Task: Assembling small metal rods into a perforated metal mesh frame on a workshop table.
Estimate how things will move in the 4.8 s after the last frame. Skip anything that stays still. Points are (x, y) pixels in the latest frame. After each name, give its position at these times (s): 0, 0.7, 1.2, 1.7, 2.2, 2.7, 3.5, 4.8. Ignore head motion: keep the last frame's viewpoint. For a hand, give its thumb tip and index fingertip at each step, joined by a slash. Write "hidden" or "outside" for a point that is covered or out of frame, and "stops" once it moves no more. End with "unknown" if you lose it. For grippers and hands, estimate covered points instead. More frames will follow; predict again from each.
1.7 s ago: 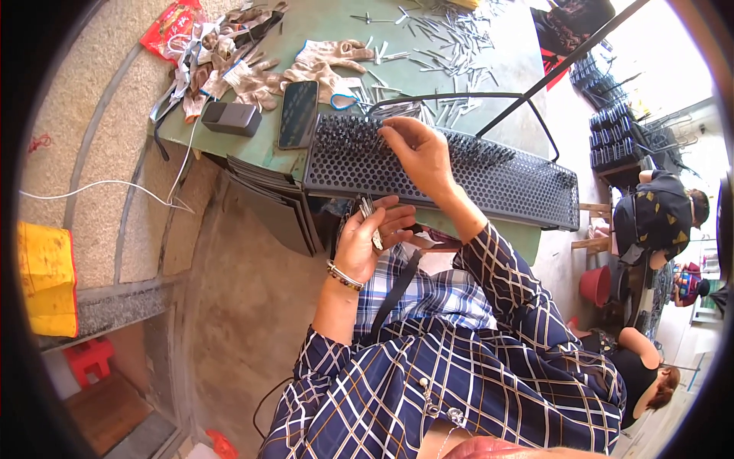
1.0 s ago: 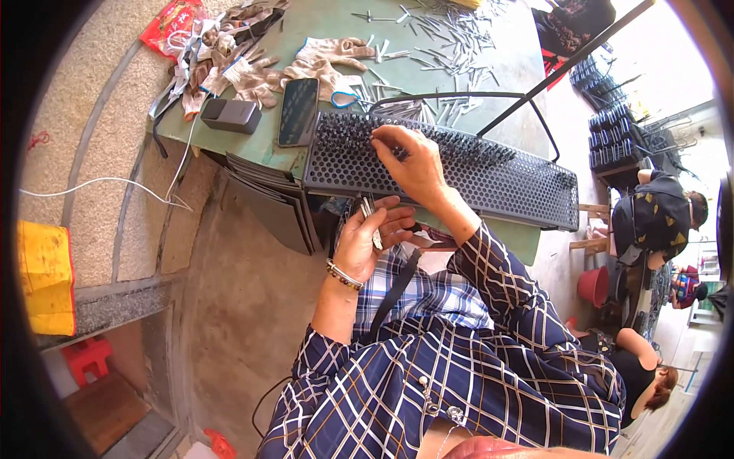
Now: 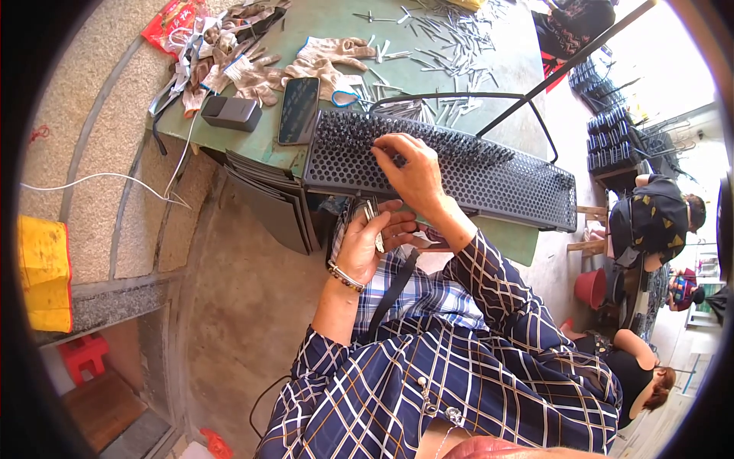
small bunch of metal rods: (374, 224) (379, 221) (380, 218) (387, 211) (385, 208) (382, 210) (400, 228) (402, 205)
left hand: (387, 212)/(400, 205) (390, 210)/(406, 202) (389, 204)/(409, 197) (398, 201)/(411, 197) (395, 205)/(409, 204) (393, 208)/(408, 207) (402, 217)/(412, 215) (393, 208)/(400, 201)
right hand: (380, 151)/(382, 142) (378, 148)/(376, 141) (386, 183)/(386, 175) (405, 176)/(403, 176) (399, 134)/(401, 128) (387, 154)/(386, 144) (407, 142)/(411, 126) (426, 245)/(414, 230)

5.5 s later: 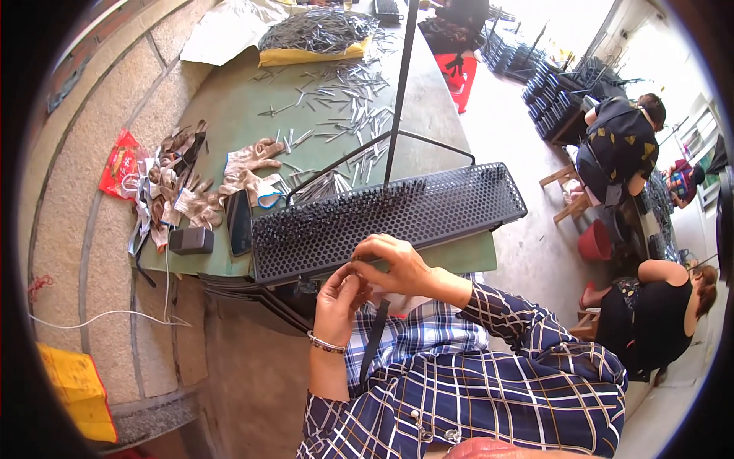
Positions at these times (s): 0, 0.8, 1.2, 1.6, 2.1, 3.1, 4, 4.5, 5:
left hand: (351, 275)/(357, 266) (354, 276)/(352, 270) (351, 275)/(348, 269) (352, 273)/(347, 266) (353, 269)/(348, 260) (357, 283)/(355, 274) (340, 223)/(333, 208) (340, 221)/(336, 214) (341, 226)/(337, 214)
right hand: (360, 269)/(359, 257) (358, 264)/(353, 253) (357, 263)/(351, 251) (356, 259)/(351, 249) (363, 206)/(361, 195) (352, 218)/(349, 210) (348, 219)/(346, 210) (355, 213)/(350, 200) (353, 214)/(348, 201)

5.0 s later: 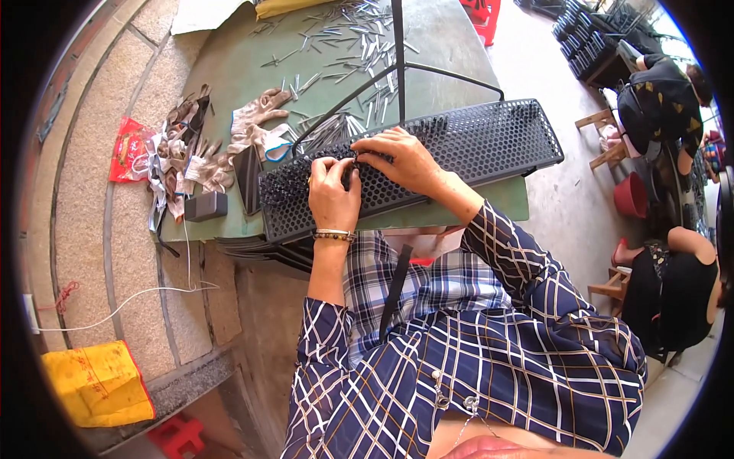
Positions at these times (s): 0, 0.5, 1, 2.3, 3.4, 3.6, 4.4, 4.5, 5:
left hand: (355, 172)/(349, 160) (354, 169)/(349, 157) (350, 174)/(346, 163) (384, 222)/(384, 211) (363, 218)/(367, 215) (364, 218)/(368, 215) (363, 216)/(366, 211) (361, 215)/(363, 211) (387, 223)/(392, 210)
right hand: (365, 159)/(359, 146) (366, 161)/(359, 149) (370, 158)/(365, 145) (373, 168)/(365, 159) (364, 164)/(372, 160) (362, 161)/(369, 157) (367, 165)/(366, 154) (368, 164)/(367, 153) (369, 167)/(365, 161)

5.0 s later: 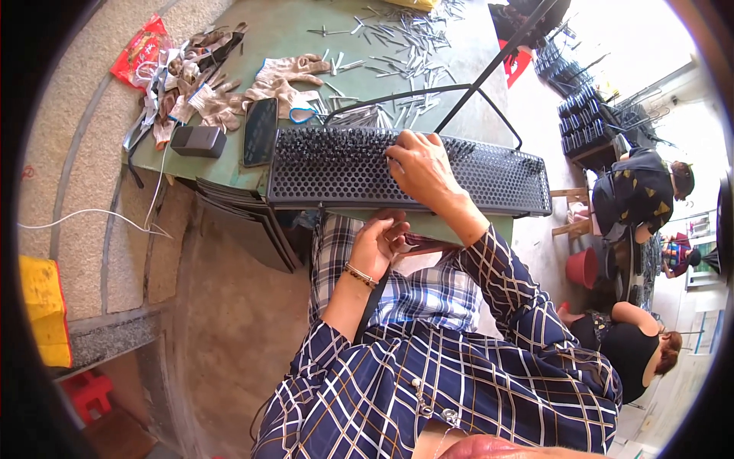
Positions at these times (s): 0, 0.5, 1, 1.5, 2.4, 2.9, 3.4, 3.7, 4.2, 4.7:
large handful of metal rods: hidden hidden hidden hidden hidden (360, 131) (360, 131) (347, 118) (353, 117) (354, 118)
left hand: (387, 222)/(394, 212) (371, 211)/(382, 205) (381, 214)/(395, 211) (388, 233)/(396, 223) (327, 203)/(331, 189) (336, 118)/(316, 106) (362, 126)/(331, 100) (356, 120)/(333, 103) (358, 129)/(338, 101) (378, 122)/(352, 108)
right hand: (395, 163)/(393, 156) (395, 161)/(391, 154) (395, 157)/(392, 154) (390, 146)/(392, 142) (449, 148)/(446, 139) (462, 114)/(457, 115) (388, 143)/(388, 152) (372, 122)/(368, 127) (437, 125)/(435, 99) (377, 113)/(373, 100)

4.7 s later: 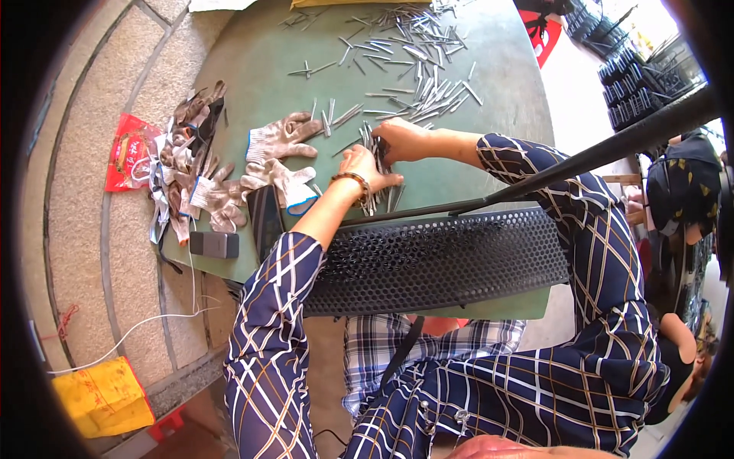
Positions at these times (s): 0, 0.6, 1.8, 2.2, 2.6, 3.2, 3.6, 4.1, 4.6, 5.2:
black perforated metal rack: (427, 264) (427, 264) (427, 264) (427, 264) (427, 264) (427, 264) (462, 259) (465, 227) (466, 143) (378, 98)
large handful of metal rods: (373, 166) (378, 156) (310, 113) (330, 125) (346, 114) (286, 301) (265, 274) (266, 279) (315, 250) (422, 269)
left hand: (397, 178)/(366, 159) (377, 169)/(367, 148) (293, 83)/(301, 90) (337, 106)/(337, 96) (377, 117)/(371, 96) (292, 297)/(295, 282) (275, 274)/(272, 268) (279, 276)/(278, 272) (333, 243)/(330, 240) (451, 278)/(446, 268)
right hand: (395, 163)/(388, 146) (534, 143)/(531, 129) (489, 294)/(487, 270) (388, 148)/(361, 124) (404, 133)/(377, 112) (511, 285)/(509, 267) (583, 266)/(592, 259) (584, 211)/(580, 212) (561, 88)/(564, 91) (470, 354)/(464, 348)

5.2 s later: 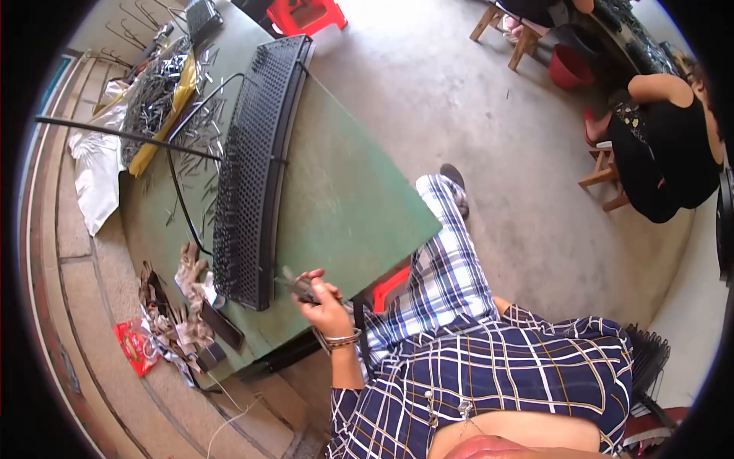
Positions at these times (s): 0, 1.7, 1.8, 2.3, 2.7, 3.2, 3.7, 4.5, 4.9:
black perforated metal rack: (255, 172) (255, 172) (255, 172) (255, 172) (255, 172) (255, 172) (182, 209) (222, 228) (175, 185)
large handful of metal rods: (300, 287) (286, 290) (282, 294) (265, 315) (265, 338) (265, 363) (267, 383) (232, 370) (234, 360)
red plastic stool: (391, 287) (473, 92) (437, 57) (368, 72) (339, 83) hidden hidden (249, 137) (249, 137)
left hand: (314, 280)/(308, 275) (290, 295)/(290, 289) (283, 298)/(285, 293) (268, 300)/(276, 308) (317, 315)/(321, 325) (255, 341)/(261, 368) (253, 371)/(262, 374) (221, 361)/(226, 360) (223, 350)/(230, 351)
right hand: (467, 291)/(462, 289) (516, 144)/(529, 148) (480, 104)/(514, 106) (399, 74)/(410, 72) (357, 84)/(367, 85) (305, 95)/(312, 99) (182, 103)/(197, 110) (177, 110)/(189, 111) (165, 96)/(175, 100)

